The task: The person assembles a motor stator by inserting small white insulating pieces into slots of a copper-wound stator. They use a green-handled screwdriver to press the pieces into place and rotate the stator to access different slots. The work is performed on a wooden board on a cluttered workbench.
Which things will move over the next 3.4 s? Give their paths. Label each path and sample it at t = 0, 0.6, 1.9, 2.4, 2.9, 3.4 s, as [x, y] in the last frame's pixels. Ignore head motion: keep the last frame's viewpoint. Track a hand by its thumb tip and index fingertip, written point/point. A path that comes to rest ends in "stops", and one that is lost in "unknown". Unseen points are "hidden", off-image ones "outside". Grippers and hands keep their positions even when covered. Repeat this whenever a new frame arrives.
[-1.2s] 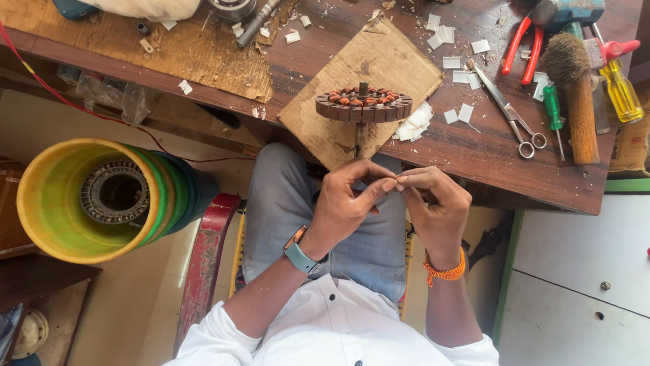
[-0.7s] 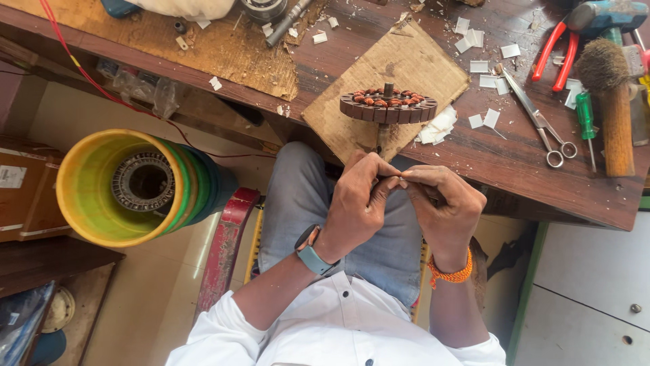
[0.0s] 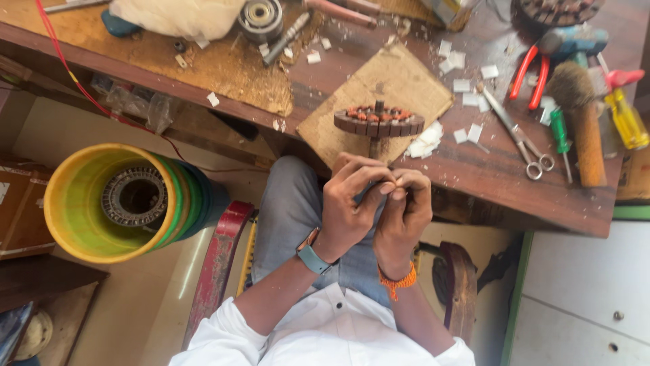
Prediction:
thin stator lead wire: [394, 183] [407, 182] [374, 185] [372, 181] [382, 199] [366, 211]
left hand: [388, 183]/[388, 177] [395, 186]/[399, 179] [370, 189]/[369, 184] [367, 184]/[366, 175] [381, 211]/[389, 188] [369, 221]/[362, 214]
right hand: [399, 186]/[396, 184] [408, 180]/[417, 176] [377, 190]/[379, 182] [369, 185]/[377, 176] [394, 198]/[385, 193] [371, 210]/[365, 209]

